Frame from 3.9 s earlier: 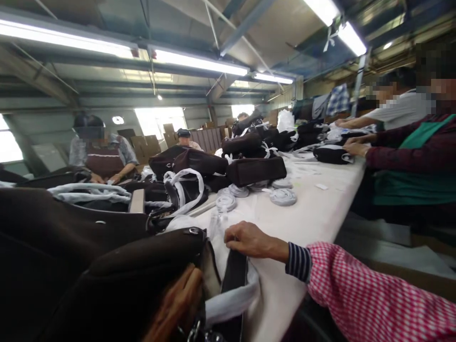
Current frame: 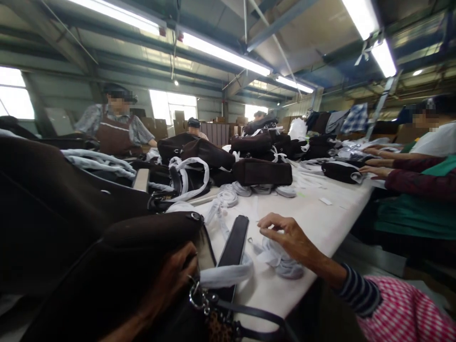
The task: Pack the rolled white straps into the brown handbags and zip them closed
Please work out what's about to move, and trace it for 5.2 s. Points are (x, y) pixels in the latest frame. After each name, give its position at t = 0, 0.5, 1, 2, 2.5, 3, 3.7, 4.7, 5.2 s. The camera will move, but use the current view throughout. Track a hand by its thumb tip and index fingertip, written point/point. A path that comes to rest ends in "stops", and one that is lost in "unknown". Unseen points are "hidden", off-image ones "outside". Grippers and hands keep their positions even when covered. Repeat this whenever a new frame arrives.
brown handbag with metal rings: (132, 277) (122, 280) (135, 267) hidden hidden hidden (140, 267) (142, 266) (142, 262)
rolled white strap with clasp: (281, 258) (281, 258) (281, 258) (277, 253) (258, 250) (235, 248) (241, 250) (247, 248) (249, 248)
right hand: (260, 230)/(261, 234) (215, 262)/(217, 268) (258, 224)/(256, 229) (256, 251)/(255, 255) unknown

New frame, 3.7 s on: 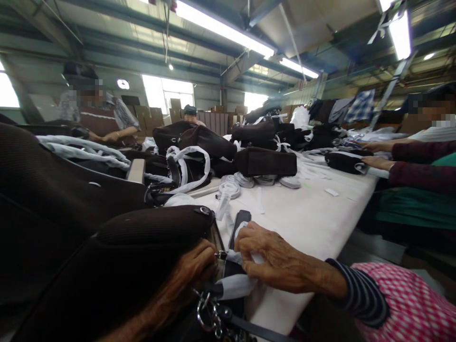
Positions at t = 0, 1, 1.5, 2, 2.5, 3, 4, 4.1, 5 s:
rolled white strap with clasp: (251, 247) (257, 245) (259, 244) (262, 244) (263, 244) (262, 242) (260, 243) (260, 243) (256, 255)
right hand: (248, 263)/(252, 268) (228, 261)/(233, 263) (219, 254)/(228, 253) (225, 254)/(229, 255) (228, 269)/(234, 273) (225, 266)/(226, 267) (224, 266)/(222, 270) (224, 266)/(220, 270) (235, 235)/(234, 231)

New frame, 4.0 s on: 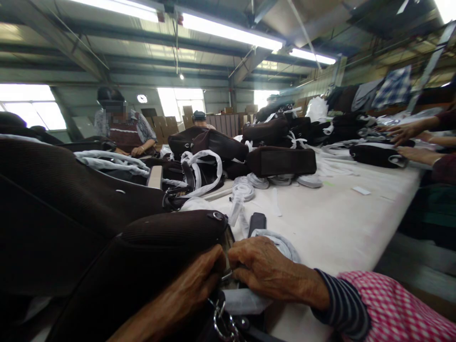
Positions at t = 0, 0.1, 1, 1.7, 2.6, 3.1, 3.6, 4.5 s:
brown handbag with metal rings: (153, 271) (153, 272) (159, 268) (160, 264) (160, 267) (155, 270) stops
rolled white strap with clasp: (278, 250) (278, 250) (273, 261) (277, 259) (273, 268) (266, 270) (271, 265) (275, 259)
left hand: (219, 273)/(222, 276) (223, 273)/(222, 273) (227, 265)/(219, 273) (233, 265)/(228, 267) (228, 270)/(231, 273) (230, 263)/(235, 262) (230, 268)/(235, 246) (233, 268)/(235, 246)
right hand: (240, 272)/(239, 277) (241, 272)/(237, 277) (250, 241)/(249, 237) (276, 251)/(272, 247) (238, 244)/(235, 239) (231, 257)/(228, 253) (228, 261)/(228, 265) (229, 268)/(228, 270)

